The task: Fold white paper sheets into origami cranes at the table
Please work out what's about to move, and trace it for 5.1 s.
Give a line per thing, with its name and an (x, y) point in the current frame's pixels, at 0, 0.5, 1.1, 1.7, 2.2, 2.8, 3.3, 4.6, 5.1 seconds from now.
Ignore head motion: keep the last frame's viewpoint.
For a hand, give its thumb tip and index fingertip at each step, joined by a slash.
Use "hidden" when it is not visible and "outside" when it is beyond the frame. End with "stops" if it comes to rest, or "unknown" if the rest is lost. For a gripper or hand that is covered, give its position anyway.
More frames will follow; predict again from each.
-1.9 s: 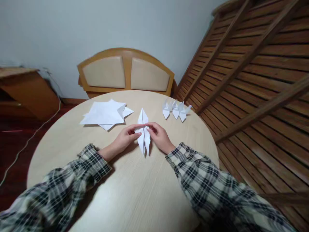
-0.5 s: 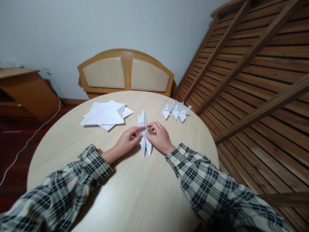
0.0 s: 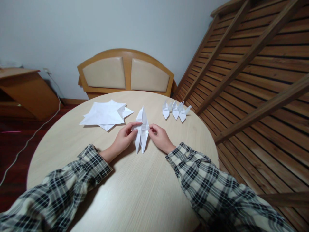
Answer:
left hand: (137, 130)/(141, 124) (139, 130)/(142, 127) (139, 128)/(140, 133) (141, 131)/(142, 134) (137, 128)/(136, 117) (141, 133)/(141, 123) (136, 127)/(137, 119) (140, 129)/(139, 119) (140, 130)/(138, 128)
right hand: (148, 130)/(146, 129) (147, 129)/(146, 128) (145, 131)/(144, 124) (143, 134)/(143, 131) (144, 132)/(146, 132) (145, 133)/(144, 129) (149, 130)/(145, 119) (151, 131)/(143, 129) (147, 132)/(143, 124)

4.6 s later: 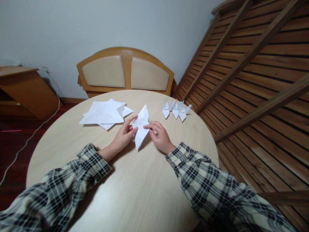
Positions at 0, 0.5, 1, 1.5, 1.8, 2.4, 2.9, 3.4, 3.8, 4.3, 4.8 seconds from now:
white creased origami paper: (141, 127) (142, 133) (138, 131) (136, 132) (136, 132) (142, 130) (139, 117) (137, 113) (139, 120) (140, 123) (142, 119)
left hand: (140, 128)/(139, 118) (140, 129)/(138, 127) (136, 123)/(134, 125) (135, 124)/(135, 126) (134, 125)/(135, 126) (139, 128)/(138, 131) (131, 121)/(128, 127) (128, 117)/(125, 120) (130, 121)/(129, 123) (130, 124)/(129, 126) (122, 113)/(117, 114)
right hand: (151, 130)/(143, 128) (147, 132)/(143, 124) (145, 130)/(143, 130) (146, 133)/(143, 129) (145, 133)/(142, 129) (149, 127)/(148, 129) (151, 123)/(152, 126) (156, 120)/(154, 123) (154, 123)/(158, 116) (151, 126)/(150, 123) (159, 117)/(158, 124)

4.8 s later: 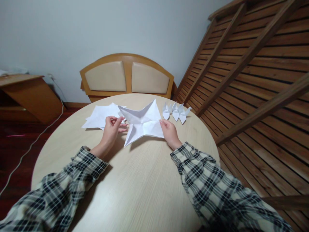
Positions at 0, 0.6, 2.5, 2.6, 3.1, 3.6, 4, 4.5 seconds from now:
white creased origami paper: (143, 122) (142, 122) (109, 118) stops
white origami crane: (167, 113) (167, 113) (167, 113) (167, 113) (164, 114) (134, 129) (137, 133) (137, 136)
left hand: (123, 117)/(118, 118) (130, 130)/(129, 121) (107, 114)/(103, 110) (112, 116)/(110, 111) (138, 133)/(140, 129) (136, 131)/(135, 126) (138, 134)/(137, 134) (139, 136)/(140, 134)
right hand: (159, 120)/(158, 127) (157, 122)/(155, 127) (160, 126)/(160, 124) (159, 126)/(161, 124) (157, 124)/(156, 120) (136, 151)/(132, 150) (148, 133)/(145, 127) (147, 134)/(143, 130)

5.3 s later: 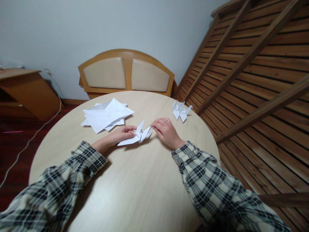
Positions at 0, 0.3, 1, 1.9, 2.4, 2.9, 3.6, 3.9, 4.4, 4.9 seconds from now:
white origami crane: (139, 135) (138, 136) (139, 137) (138, 137) (138, 137) (138, 136) (139, 135) (141, 133) (141, 129) (142, 130)
left hand: (137, 136)/(140, 132) (136, 137)/(140, 133) (137, 137)/(140, 135) (134, 137)/(139, 133) (135, 136)/(140, 134) (135, 136)/(140, 134) (136, 136)/(140, 134) (139, 134)/(141, 128) stops
right hand: (152, 127)/(149, 127) (151, 128)/(150, 129) (150, 133)/(145, 128) (151, 129)/(148, 130) (150, 128)/(147, 129) (150, 131)/(146, 129) (152, 126)/(152, 131) (151, 127)/(148, 128) (148, 134)/(145, 128) (143, 140)/(143, 130)

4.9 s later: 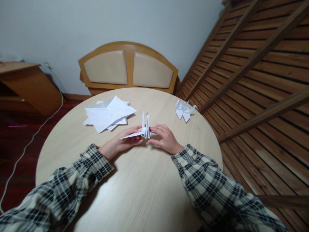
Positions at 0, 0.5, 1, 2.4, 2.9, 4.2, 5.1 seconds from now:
left hand: (141, 132)/(144, 127) (131, 116)/(139, 116) (142, 127)/(147, 125) (144, 132)/(145, 132) (144, 132)/(143, 133) (148, 132)/(144, 126) (143, 128)/(145, 131)
right hand: (146, 141)/(146, 131) (153, 131)/(150, 130) (151, 131)/(148, 130) (150, 131)/(150, 128) (149, 133)/(147, 125) (150, 130)/(150, 127) (151, 133)/(149, 127)

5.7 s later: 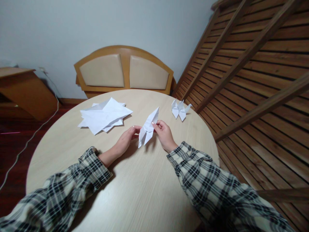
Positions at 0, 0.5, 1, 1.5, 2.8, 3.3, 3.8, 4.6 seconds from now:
white origami crane: (149, 128) (149, 129) (145, 134) (138, 131) (144, 131) (143, 129) stops
left hand: (136, 127)/(143, 132) (145, 139)/(145, 131) (142, 135)/(145, 131) (139, 129)/(139, 130) (140, 131)/(139, 134) (139, 129)/(138, 132) (140, 131)/(136, 128) (139, 130)/(140, 123)
right hand: (151, 123)/(152, 125) (151, 124)/(153, 124) (146, 128)/(148, 126) (144, 130)/(144, 136) (144, 132)/(146, 127) (143, 131)/(146, 129) (147, 129)/(152, 126) (149, 127)/(147, 125)

